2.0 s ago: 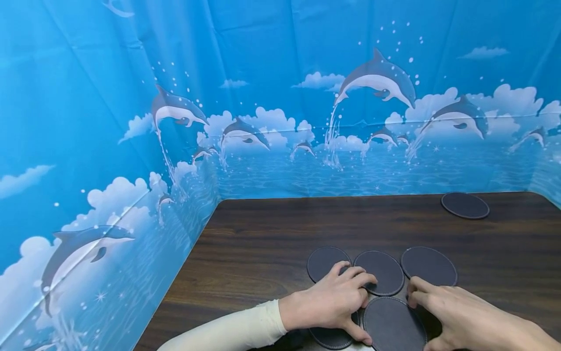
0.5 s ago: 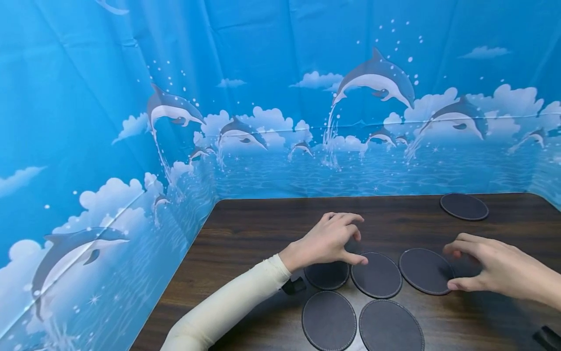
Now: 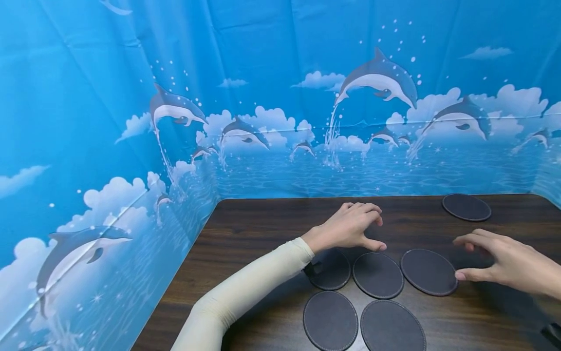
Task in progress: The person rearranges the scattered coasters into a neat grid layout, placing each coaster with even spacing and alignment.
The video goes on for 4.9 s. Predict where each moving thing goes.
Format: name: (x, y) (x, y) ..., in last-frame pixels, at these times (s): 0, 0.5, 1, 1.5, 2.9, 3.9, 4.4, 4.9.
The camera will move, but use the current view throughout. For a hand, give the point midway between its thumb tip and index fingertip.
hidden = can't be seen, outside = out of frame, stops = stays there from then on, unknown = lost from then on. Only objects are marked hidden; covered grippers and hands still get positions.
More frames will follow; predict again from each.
left hand: (376, 236) (402, 218) (421, 211) (425, 205) (429, 210) (435, 214) (434, 216) (436, 209)
right hand: (446, 258) (463, 243) (477, 238) (473, 229) (480, 212) (474, 212) stops

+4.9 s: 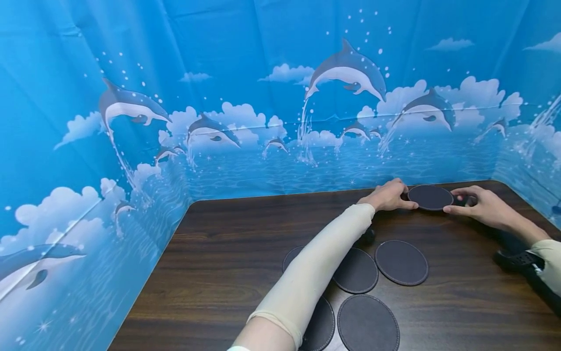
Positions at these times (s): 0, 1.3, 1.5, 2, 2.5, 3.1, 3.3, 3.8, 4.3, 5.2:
round black coaster: (430, 197) (432, 217) (428, 223) (422, 237) (416, 244) (418, 248) (417, 255) (419, 272) (424, 291) (427, 314)
left hand: (407, 200) (403, 220) (399, 226) (392, 245) (386, 249) (387, 254) (386, 262) (383, 278) (389, 296) (390, 319)
right hand: (441, 201) (446, 222) (441, 226) (435, 238) (430, 246) (434, 249) (434, 254) (435, 268) (443, 291) (447, 307)

